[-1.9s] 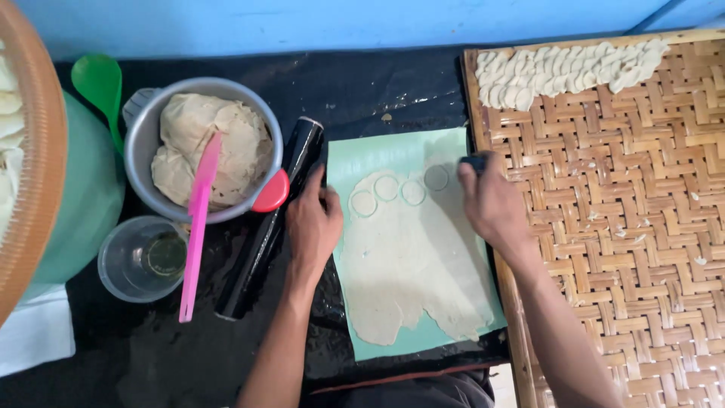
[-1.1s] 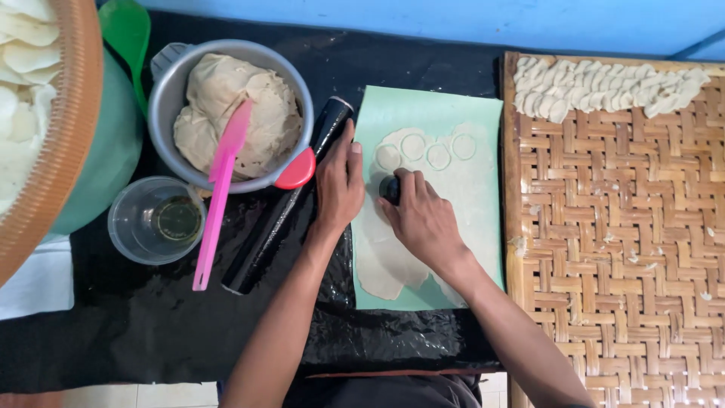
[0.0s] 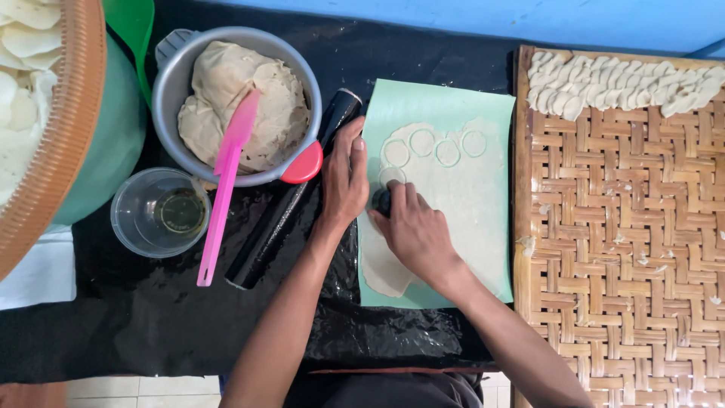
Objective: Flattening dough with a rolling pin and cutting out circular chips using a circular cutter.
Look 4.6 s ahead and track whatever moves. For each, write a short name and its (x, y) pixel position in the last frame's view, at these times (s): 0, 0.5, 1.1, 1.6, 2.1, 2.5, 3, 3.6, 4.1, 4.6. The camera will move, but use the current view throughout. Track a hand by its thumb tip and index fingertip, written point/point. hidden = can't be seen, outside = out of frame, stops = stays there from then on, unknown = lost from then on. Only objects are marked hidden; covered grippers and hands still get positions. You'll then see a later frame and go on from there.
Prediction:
small dark circular cutter: (382, 201) (376, 197) (376, 224) (375, 224) (417, 166) (417, 166) (415, 216) (444, 178) (442, 176) (471, 169)
right hand: (373, 212)/(395, 188) (363, 213)/(383, 195) (362, 238)/(385, 216) (364, 233)/(387, 213) (405, 175)/(429, 155) (399, 176)/(425, 164) (407, 227)/(428, 200) (430, 186)/(458, 166) (429, 182)/(457, 175) (459, 175)/(484, 159)

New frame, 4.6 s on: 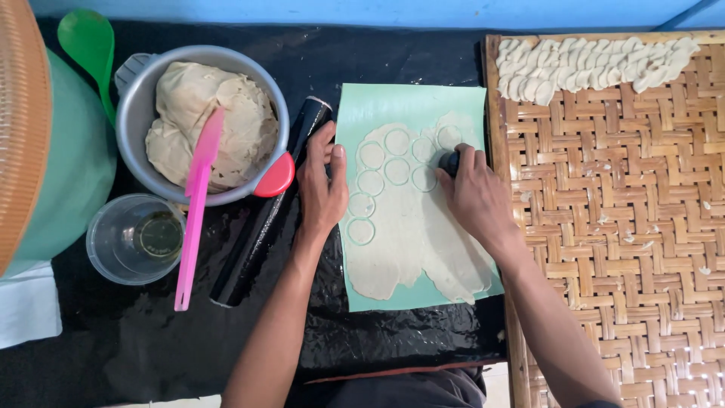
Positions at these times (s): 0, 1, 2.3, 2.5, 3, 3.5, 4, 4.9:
small dark circular cutter: (450, 163) (493, 208) (480, 158) (499, 192) (405, 214) (355, 232) (355, 231) (372, 252)
green mat with flattened dough: (418, 195) (409, 196) (418, 208) (423, 212) (414, 171) (408, 164) stops
left hand: (339, 149)/(332, 123) (330, 152)/(332, 126) (336, 161)/(336, 138) (340, 163)/(344, 147) (337, 117)/(338, 100) (339, 115)/(338, 94) stops
right hand: (437, 170)/(461, 152) (484, 207)/(501, 202) (468, 162)/(494, 161) (491, 194)/(506, 195) (396, 226)/(418, 199) (348, 249)/(362, 216) (343, 247)/(362, 216) (362, 265)/(382, 238)

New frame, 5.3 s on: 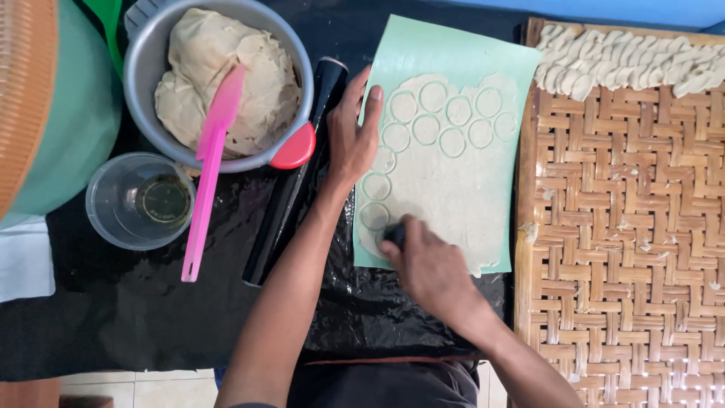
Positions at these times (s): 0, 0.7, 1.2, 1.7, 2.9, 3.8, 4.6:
small dark circular cutter: (395, 235) (407, 222) (421, 209) (402, 196) (404, 168) (437, 172) (444, 193)
right hand: (387, 245)/(412, 223) (398, 232)/(420, 208) (408, 223)/(429, 200) (385, 208)/(412, 190) (390, 176)/(414, 161) (423, 182)/(449, 164) (432, 201)/(456, 186)

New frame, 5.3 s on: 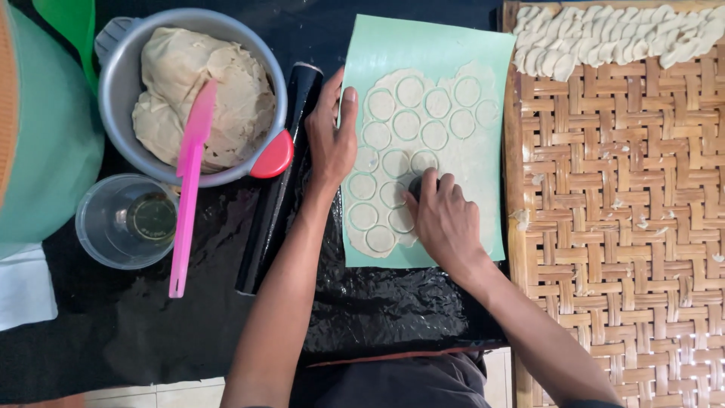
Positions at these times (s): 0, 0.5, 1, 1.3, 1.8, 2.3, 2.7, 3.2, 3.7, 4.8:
small dark circular cutter: (419, 188) (439, 223) (432, 212) (440, 218) (463, 226) (427, 216) (427, 215) (464, 217) (456, 216) (440, 194)
green mat with flattened dough: (424, 144) (424, 144) (424, 144) (423, 153) (415, 122) stops
left hand: (351, 91)/(346, 68) (353, 92)/(347, 68) (353, 90)/(349, 66) (351, 114)/(334, 84) (333, 90)/(340, 58) (341, 78)/(340, 49) (343, 77)/(340, 49) (345, 75)/(340, 49) (348, 76)/(342, 49) (343, 72)/(343, 50)
right hand: (405, 198)/(432, 182) (427, 233)/(452, 210) (414, 225)/(441, 208) (427, 222)/(452, 209) (454, 231)/(477, 209) (410, 225)/(439, 211) (413, 224)/(440, 205) (451, 226)/(476, 205) (442, 228)/(464, 209) (426, 205)/(451, 191)

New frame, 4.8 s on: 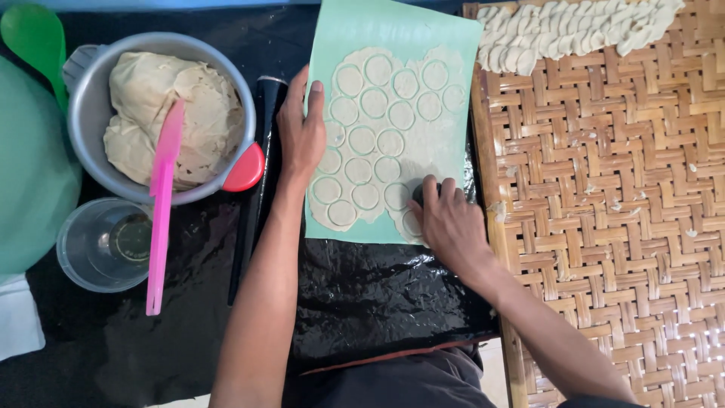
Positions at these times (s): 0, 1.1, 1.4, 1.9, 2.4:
small dark circular cutter: (423, 194) (413, 169) (415, 170) (417, 168) (420, 142)
left hand: (316, 84)/(316, 63) (307, 79)/(318, 62) (301, 69)/(322, 71) (301, 77)/(312, 73) (303, 78)/(316, 68)
right hand: (410, 206)/(433, 190) (402, 180)/(427, 169) (402, 181)/(427, 171) (407, 175)/(428, 162) (408, 155)/(430, 129)

